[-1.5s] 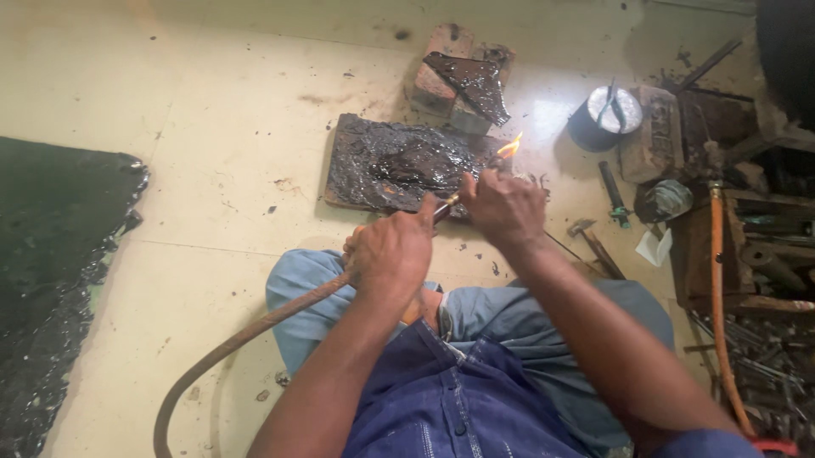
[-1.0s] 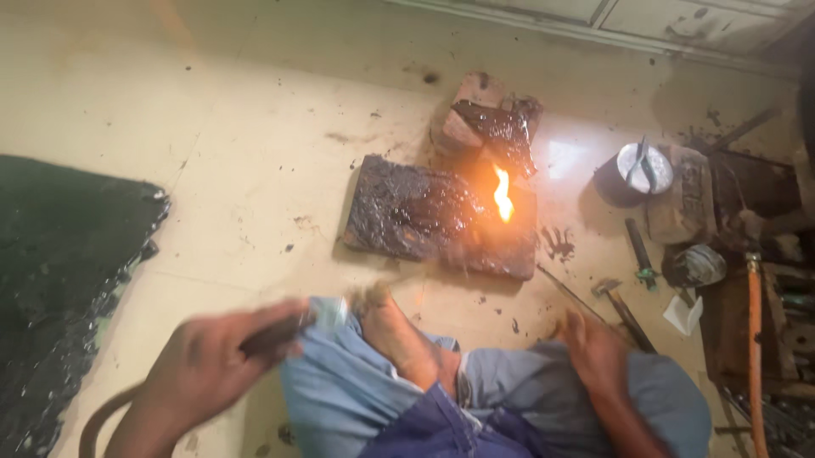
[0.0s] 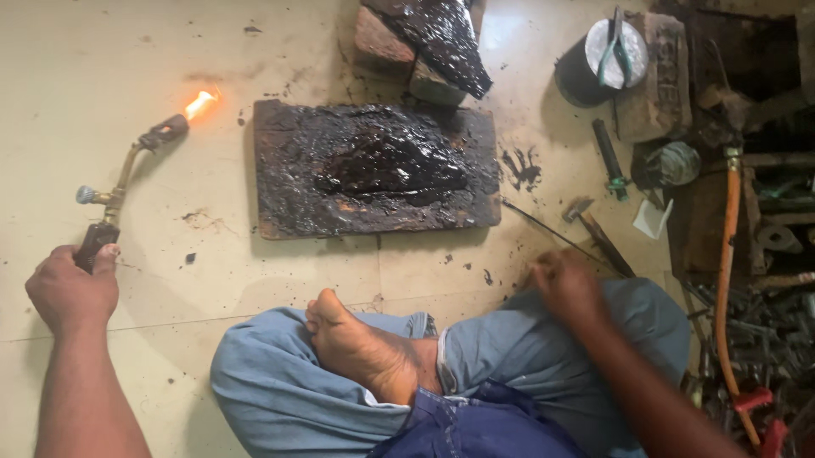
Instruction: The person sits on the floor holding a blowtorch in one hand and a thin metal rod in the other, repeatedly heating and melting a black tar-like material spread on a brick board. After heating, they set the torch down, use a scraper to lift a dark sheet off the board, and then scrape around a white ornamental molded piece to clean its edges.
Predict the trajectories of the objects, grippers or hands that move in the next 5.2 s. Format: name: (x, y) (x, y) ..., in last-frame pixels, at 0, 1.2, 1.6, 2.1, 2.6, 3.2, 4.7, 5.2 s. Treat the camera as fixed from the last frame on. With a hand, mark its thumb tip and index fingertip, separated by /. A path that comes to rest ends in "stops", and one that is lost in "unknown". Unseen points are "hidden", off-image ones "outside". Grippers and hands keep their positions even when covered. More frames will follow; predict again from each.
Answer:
gas blowtorch with hose: (112, 210) (124, 245) (115, 226) stops
thin metal rod: (556, 235) (551, 228) (557, 214) (586, 195) stops
tar-covered rectangular board: (377, 169) (377, 169) (377, 169) (380, 170) (413, 188) stops
flat metal tweezers: hidden hidden hidden hidden hidden hidden outside (679, 425)
left hand: (118, 245)/(90, 262) (110, 281)/(83, 282) (114, 260)/(58, 245) (276, 214)/(246, 192) (310, 258)/(292, 225) (238, 324)/(213, 304) unknown
right hand: (534, 269)/(542, 263) (579, 238)/(584, 236) (591, 226)/(591, 230) (517, 230)/(516, 218) (539, 216)/(528, 214) (594, 247)/(599, 234) (631, 386)/(646, 363) (673, 439)/(682, 435)

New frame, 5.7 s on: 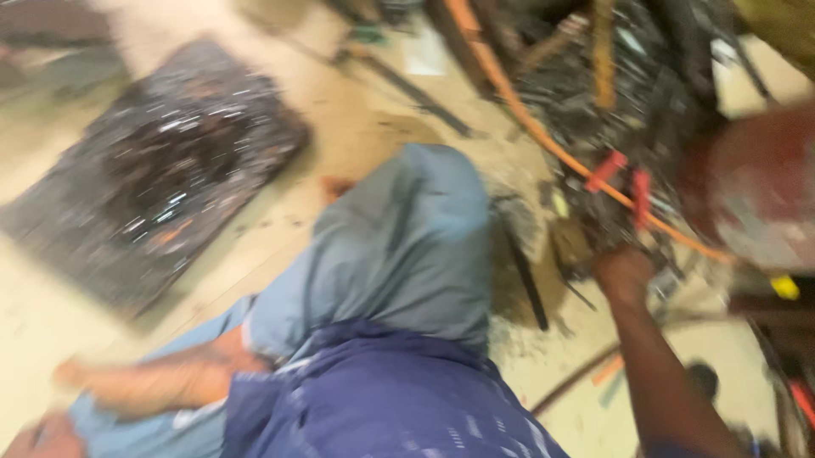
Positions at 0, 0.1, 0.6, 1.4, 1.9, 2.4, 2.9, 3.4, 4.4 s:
flat metal tweezers: (481, 194) (456, 186) (270, 132) (141, 65) (128, 49) (106, 11) (81, 14) outside outside
left hand: (54, 403)/(48, 416) (58, 400)/(53, 414) (66, 392)/(67, 397) (65, 389)/(66, 398) (64, 388)/(63, 398) (64, 390)/(65, 398) (66, 389)/(65, 399) (62, 387)/(65, 396) (69, 385)/(75, 397)
right hand: (607, 248)/(612, 254) (593, 247)/(597, 249) (291, 151)/(289, 141) (165, 74)/(169, 79) (161, 66)/(162, 66) (137, 28)/(140, 31) (97, 10)/(102, 14) outside outside

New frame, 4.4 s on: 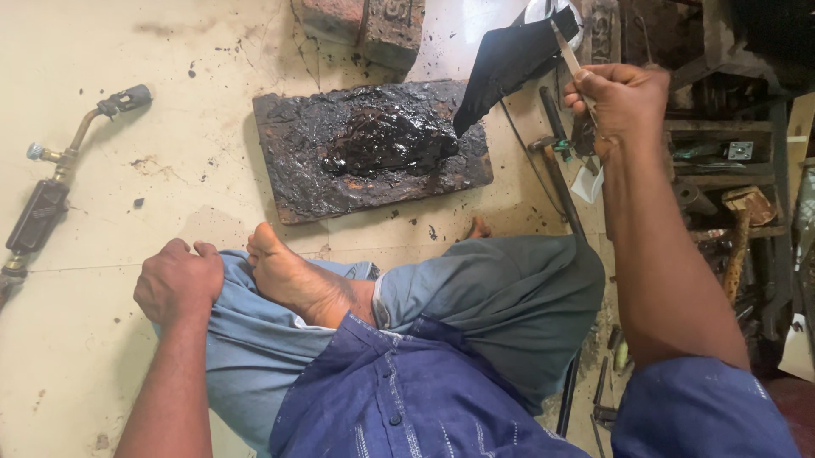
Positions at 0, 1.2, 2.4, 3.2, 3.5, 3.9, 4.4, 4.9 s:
triangular white ornamental piece with tar-coated back: (509, 61) (386, 132) (381, 133) (381, 137) (381, 137) (368, 138) (383, 140) (383, 140)
flat metal tweezers: (570, 61) (353, 168) (403, 144) (383, 171) (381, 167) (374, 145) (354, 146) (342, 153)
right hand: (579, 69)/(575, 71) (357, 195)/(361, 194) (424, 151)/(410, 147) (411, 171)/(385, 168) (406, 175)/(405, 177) (401, 140)/(387, 143) (363, 129)/(376, 142) (357, 126)/(363, 136)

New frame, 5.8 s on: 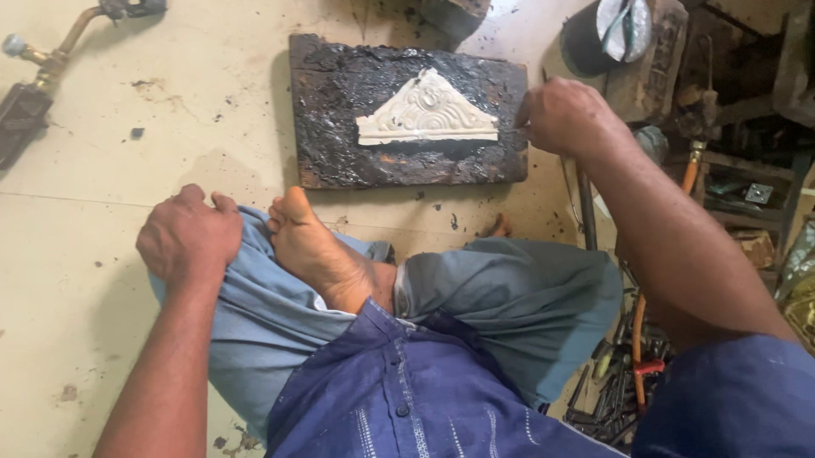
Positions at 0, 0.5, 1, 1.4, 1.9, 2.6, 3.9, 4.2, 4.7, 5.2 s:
flat metal tweezers: (514, 129) (512, 116) (498, 121) (494, 121) (474, 79) (444, 75) (458, 137) (446, 138) (432, 137) (425, 140)
right hand: (532, 130)/(518, 124) (530, 118)/(520, 113) (524, 106)/(507, 115) (521, 105)/(514, 114) (504, 70)/(494, 78) (473, 61)/(457, 73) (493, 121)/(485, 138) (479, 118)/(473, 139) (463, 125)/(462, 136) (458, 124)/(453, 138)

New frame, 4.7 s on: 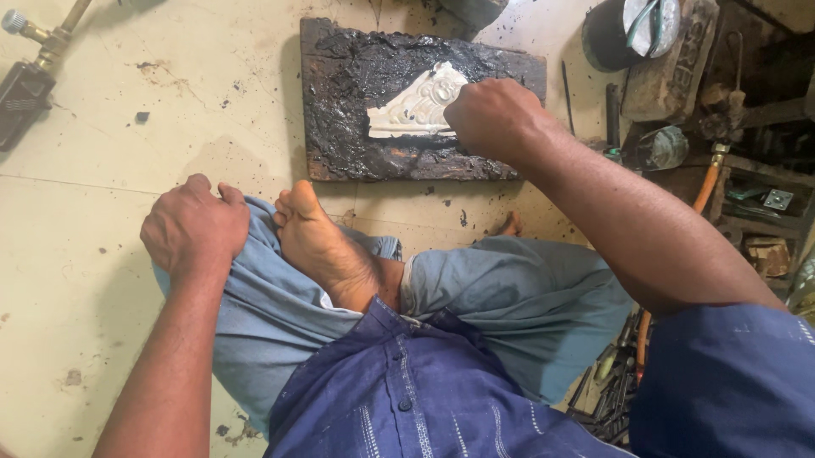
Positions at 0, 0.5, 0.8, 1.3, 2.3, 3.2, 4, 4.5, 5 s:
flat metal tweezers: (443, 130) (436, 133) (433, 131) (406, 134) (401, 102) hidden (385, 117) (384, 117) (396, 113)
right hand: (476, 118)/(474, 129) (471, 117)/(465, 132) (465, 115)/(458, 129) (437, 118)/(437, 128) (428, 82)/(423, 97) (391, 98)/(399, 108) (406, 97)/(413, 112) (396, 98)/(402, 107) (418, 92)/(420, 104)

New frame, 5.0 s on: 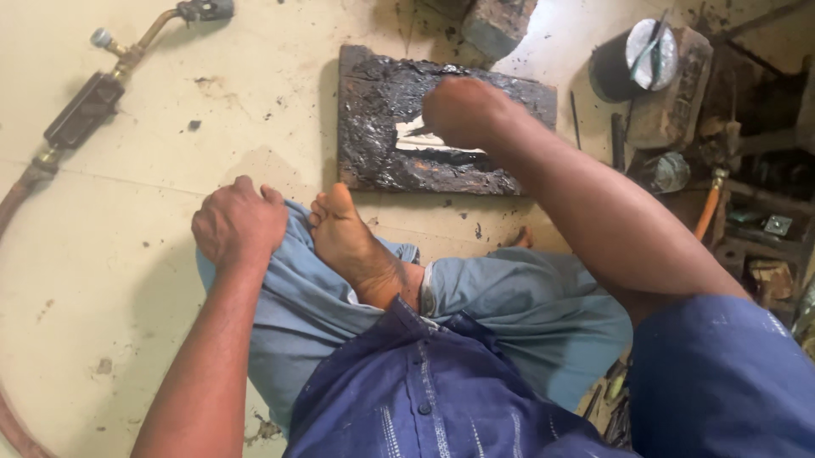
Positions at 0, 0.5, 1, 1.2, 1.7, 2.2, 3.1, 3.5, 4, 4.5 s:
flat metal tweezers: (420, 131) (474, 147) (466, 148) (465, 148) (450, 151) (448, 147) (423, 142) (417, 142) (445, 121) (497, 93)
right hand: (441, 113)/(442, 124) (504, 136)/(493, 150) (497, 140)/(489, 148) (492, 128)/(491, 143) (478, 143)/(471, 151) (476, 130)/(472, 147) (436, 121)/(440, 139) (428, 120)/(428, 127) (456, 122)/(446, 115) (521, 88)/(507, 91)

